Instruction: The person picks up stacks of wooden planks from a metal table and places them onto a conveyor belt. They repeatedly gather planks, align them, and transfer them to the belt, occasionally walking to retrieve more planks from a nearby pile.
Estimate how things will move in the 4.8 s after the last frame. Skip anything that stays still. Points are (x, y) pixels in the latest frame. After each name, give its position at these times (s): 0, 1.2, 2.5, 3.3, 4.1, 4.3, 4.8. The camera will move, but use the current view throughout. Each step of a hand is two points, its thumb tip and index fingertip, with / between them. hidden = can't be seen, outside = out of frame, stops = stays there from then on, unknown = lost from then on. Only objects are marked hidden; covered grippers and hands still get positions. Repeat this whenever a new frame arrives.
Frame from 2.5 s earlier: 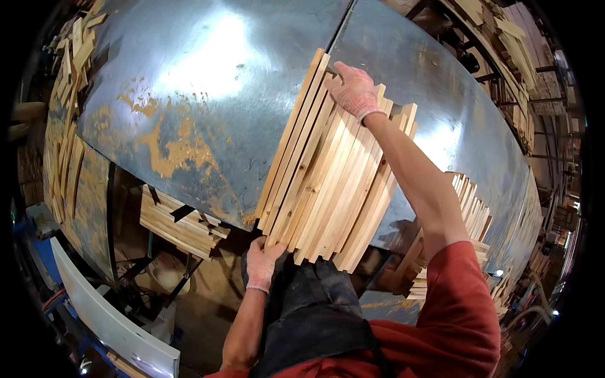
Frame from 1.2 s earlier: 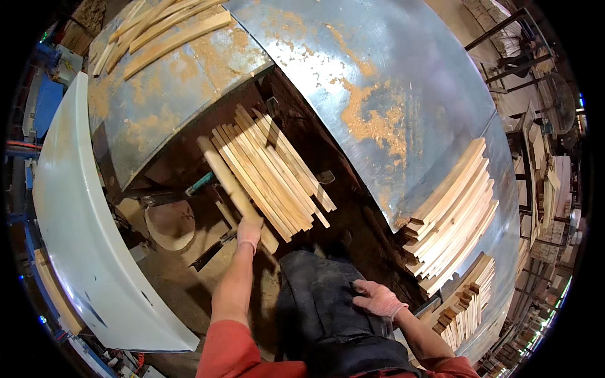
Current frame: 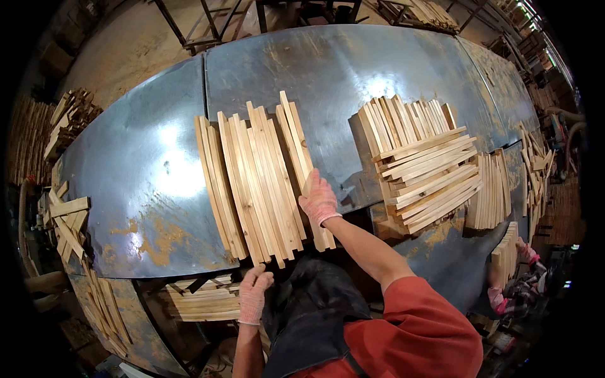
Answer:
first bundle of pale wooden planks: (260, 184) (258, 190) (246, 235) outside outside outside outside
left hand: (264, 274)/(264, 267) (210, 206)/(203, 202) (220, 291)/(213, 274) outside outside outside outside
right hand: (305, 197)/(318, 173) (309, 158)/(315, 148) (278, 213)/(276, 208) outside outside outside outside

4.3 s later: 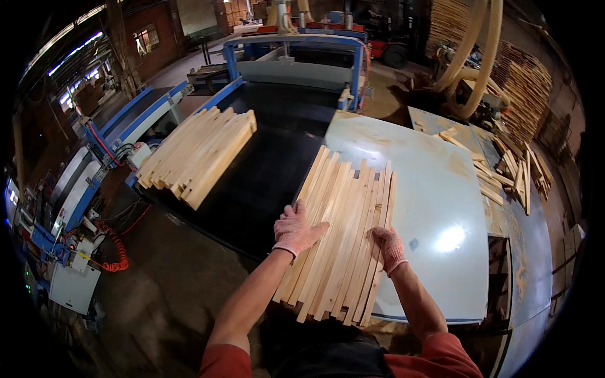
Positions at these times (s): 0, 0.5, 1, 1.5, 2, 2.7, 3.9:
first bundle of pale wooden planks: (338, 236) (269, 190) (270, 190) (276, 186) stops
left hand: (325, 227)/(297, 201) (245, 171)/(232, 156) (242, 171)/(231, 155) (216, 215)/(231, 214) (277, 283)/(274, 284) (279, 297)/(273, 295) (375, 355)/(367, 352)
right hand: (378, 231)/(377, 225) (288, 175)/(287, 177) (280, 180)/(296, 189) (251, 283)/(258, 271) (306, 333)/(305, 335) outside/(265, 377) outside

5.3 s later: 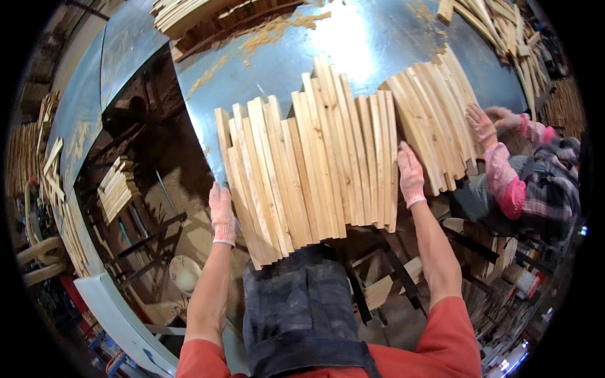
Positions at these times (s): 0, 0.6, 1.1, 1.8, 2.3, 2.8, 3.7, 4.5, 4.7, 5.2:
second bundle of pale wooden planks: (307, 165) (304, 170) (304, 178) (233, 173) (214, 230) (148, 282) stops
left hand: (229, 190)/(218, 185) (238, 190)/(241, 187) (258, 214)/(257, 204) (236, 239)/(217, 228) (240, 305)/(235, 296) (181, 333)/(191, 331) (221, 370)/outside outside outside outside
right hand: (402, 153)/(402, 144) (371, 157)/(367, 153) (371, 156)/(363, 155) (271, 81)/(278, 86) (182, 126)/(178, 135) (108, 200)/(119, 201) (113, 194)/(110, 181) (216, 355)/(194, 342) (213, 360)/(194, 347) (198, 373)/(185, 356)

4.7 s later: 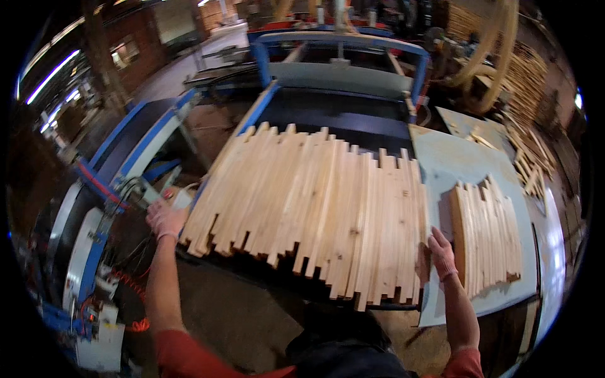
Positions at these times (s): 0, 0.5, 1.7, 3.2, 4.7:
second bundle of pale wooden planks: (486, 236) (486, 236) (486, 236) (479, 246) (376, 231)
left hand: (178, 210)/(158, 199) (201, 239)/(202, 229) (280, 334)/(276, 331) (399, 302)/(402, 285) (336, 262)/(321, 230)
right hand: (430, 238)/(434, 228) (427, 216)/(427, 211) (416, 249)/(427, 235) (507, 242)/(515, 234) (428, 242)/(435, 248)

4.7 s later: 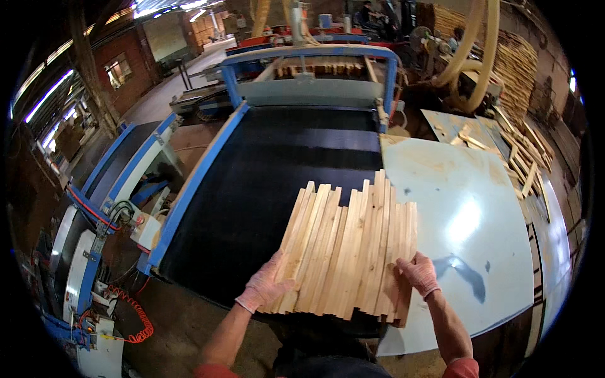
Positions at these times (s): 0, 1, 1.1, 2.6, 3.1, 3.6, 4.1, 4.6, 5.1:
second bundle of pale wooden planks: (342, 250) (239, 198) (225, 196) hidden hidden hidden hidden hidden (196, 182)
left hand: (293, 284)/(279, 251) (207, 200)/(197, 188) (217, 196)/(209, 182) (428, 354)/(423, 352) outside unknown
right hand: (398, 262)/(409, 266) (258, 241)/(264, 236) (254, 249)/(256, 243) outside unknown

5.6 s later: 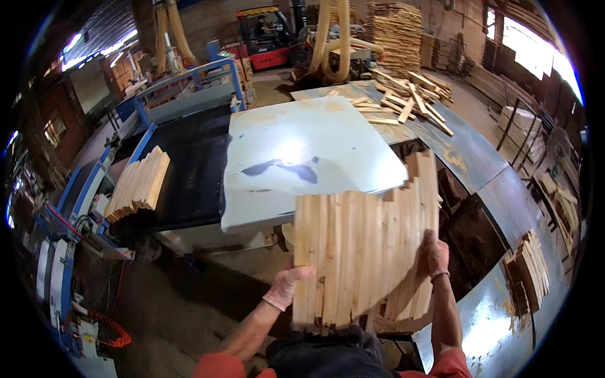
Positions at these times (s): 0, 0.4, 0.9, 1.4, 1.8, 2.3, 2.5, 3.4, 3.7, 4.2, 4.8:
third bundle of pale wooden planks: (364, 253) (280, 217) (252, 177) (206, 173) (194, 175) (191, 174) (193, 172) (193, 172) (193, 172) (193, 172) (201, 169)
single narrow wooden plank: hidden hidden hidden hidden hidden hidden hidden (182, 173) (180, 172) (170, 158) (163, 171)
left hand: (307, 271)/(311, 257) (228, 232)/(235, 227) (214, 176)/(215, 183) (181, 171)/(170, 172) (173, 179)/(165, 170) (173, 178)/(167, 170) (177, 194)/(175, 179) (183, 207)/(176, 184) (184, 207)/(177, 184) (180, 195)/(178, 181) (165, 173)/(167, 178)
right hand: (430, 232)/(426, 248) (327, 186)/(340, 200) (286, 156)/(303, 167) (233, 151)/(248, 159) (220, 157)/(236, 161) (216, 165)/(230, 151) (185, 195)/(188, 175) (182, 151)/(189, 149) (178, 145)/(187, 144) (165, 132)/(163, 123) (227, 159)/(242, 161)

